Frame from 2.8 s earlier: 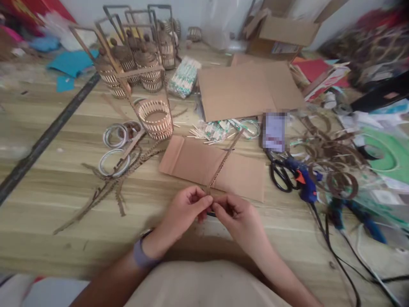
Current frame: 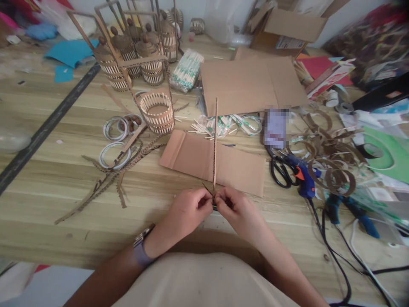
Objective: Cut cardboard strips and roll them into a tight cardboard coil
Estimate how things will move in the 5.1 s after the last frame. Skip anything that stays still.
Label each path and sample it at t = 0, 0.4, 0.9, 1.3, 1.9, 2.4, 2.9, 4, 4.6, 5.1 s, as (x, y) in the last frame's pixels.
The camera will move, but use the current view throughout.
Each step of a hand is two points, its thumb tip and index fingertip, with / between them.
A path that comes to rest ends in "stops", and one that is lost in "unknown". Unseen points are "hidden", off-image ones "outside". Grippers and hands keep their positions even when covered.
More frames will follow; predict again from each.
thin corrugated cardboard strip: (215, 158) (211, 160) (208, 162) (207, 161) (207, 163) (210, 164) (209, 164) (210, 164) (214, 167) (217, 161)
left hand: (208, 203)/(210, 209) (210, 203)/(209, 208) (207, 206)/(206, 212) (208, 203)/(207, 209) (217, 206)/(213, 211) (213, 209)/(207, 216) (218, 197)/(222, 199) (222, 201)/(224, 206) (223, 211)/(227, 218) (222, 207)/(226, 214)
right hand: (219, 198)/(220, 207) (218, 202)/(213, 204) (226, 198)/(222, 203) (216, 205)/(214, 200) (223, 203)/(219, 206) (232, 200)/(228, 202) (225, 200)/(219, 202) (227, 202)/(224, 200) (226, 211)/(223, 216) (226, 209)/(224, 212)

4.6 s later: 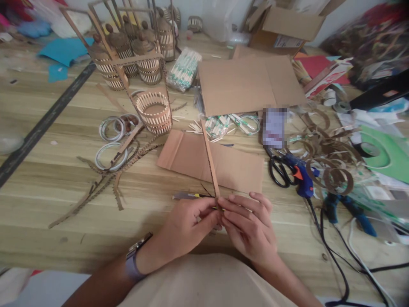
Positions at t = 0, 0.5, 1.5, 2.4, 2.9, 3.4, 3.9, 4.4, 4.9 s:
thin corrugated cardboard strip: (212, 167) (215, 161) (219, 168) (222, 170) (224, 175) (220, 177) stops
left hand: (222, 212)/(225, 219) (220, 208)/(224, 215) (222, 202)/(225, 207) (222, 201)/(227, 205) (225, 208)/(230, 211) (222, 202)/(228, 206) (223, 203)/(229, 201) (224, 205)/(229, 206) (220, 199)/(225, 203)
right hand: (224, 212)/(221, 218) (224, 211)/(222, 213) (220, 203)/(220, 204) (220, 202)/(219, 204) (236, 197)/(229, 197) (225, 199)/(221, 202) (227, 202)/(222, 202) (232, 197)/(225, 198) (220, 202)/(218, 203)

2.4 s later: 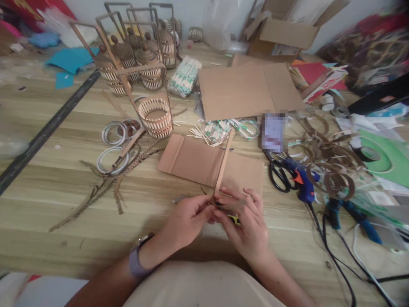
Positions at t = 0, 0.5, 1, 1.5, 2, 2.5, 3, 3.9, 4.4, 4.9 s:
thin corrugated cardboard strip: (221, 174) (223, 179) (219, 182) (218, 182) (221, 184) (218, 185) (225, 187) (223, 188) (219, 189) (220, 190)
right hand: (220, 206)/(219, 209) (235, 201)/(228, 201) (225, 204)/(220, 207) (227, 206)/(222, 207) (231, 202)/(225, 202) (220, 206)/(217, 208) (236, 200)/(229, 199) (235, 201)/(229, 202) (224, 205)/(221, 208) (225, 208)/(223, 211)

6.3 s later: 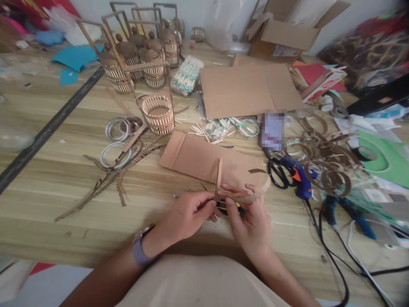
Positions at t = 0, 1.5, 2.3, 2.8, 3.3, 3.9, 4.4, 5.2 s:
thin corrugated cardboard strip: (219, 187) (214, 188) (219, 189) (206, 179) (204, 180) (206, 179) (208, 180) (209, 184)
black-handled scissors: (275, 169) (275, 169) (275, 169) (274, 168) (267, 185) (237, 211) (238, 213) (245, 222)
left hand: (217, 202)/(220, 211) (216, 196)/(212, 215) (221, 201)/(213, 220) (204, 181)/(205, 195) (202, 180)/(207, 193) (204, 182)/(205, 198) (204, 183)/(206, 199) (210, 194)/(205, 212)
right hand: (228, 196)/(225, 196) (222, 197)/(227, 197) (222, 201)/(229, 209) (278, 173)/(277, 168) (259, 189)/(260, 167) (233, 214)/(227, 190) (231, 213)/(228, 192) (229, 224)/(222, 206)

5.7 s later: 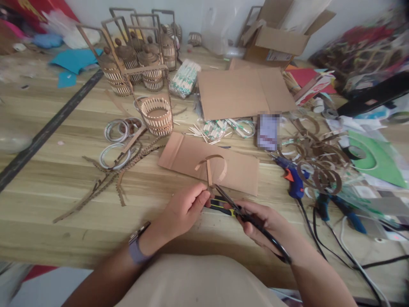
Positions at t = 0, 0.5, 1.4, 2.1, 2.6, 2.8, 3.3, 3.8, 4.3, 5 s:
black-handled scissors: (249, 218) (261, 188) (263, 187) (263, 187) (263, 187) (263, 187) (261, 189) (242, 205) (233, 206) (256, 202)
left hand: (207, 191)/(204, 208) (207, 187)/(205, 202) (208, 197)/(212, 207) (210, 195)/(210, 206) (213, 197)/(211, 213) (210, 193)/(208, 206) (207, 186)/(210, 194) (205, 186)/(208, 195) (207, 189)/(205, 203) (206, 187)/(207, 199)
right hand: (233, 222)/(223, 207) (262, 188)/(264, 176) (217, 193)/(213, 196) (220, 196)/(214, 196) (225, 194)/(220, 196) (231, 188)/(226, 185) (263, 195)/(265, 179) (241, 210)/(234, 187) (233, 210)/(225, 190) (249, 205)/(244, 187)

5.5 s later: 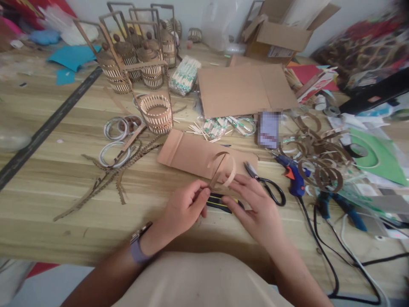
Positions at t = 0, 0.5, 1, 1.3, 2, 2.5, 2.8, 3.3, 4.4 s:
thin corrugated cardboard strip: (214, 180) (211, 184) (212, 185) (211, 187) (213, 187) (213, 187) (218, 187) stops
left hand: (209, 189)/(211, 198) (211, 196)/(212, 203) (210, 199)/(213, 207) (215, 198)/(212, 207) (214, 197)/(214, 205) (213, 199)/(214, 207) (212, 200)/(211, 209) (212, 194)/(211, 205) (221, 202)/(214, 204)
right hand: (227, 195)/(221, 182) (219, 192)/(217, 194) (222, 191)/(220, 196) (222, 194)/(218, 196) (222, 197)/(219, 200) (222, 195)/(219, 197) (229, 193)/(224, 195) (217, 197)/(218, 193) (223, 197)/(220, 199)

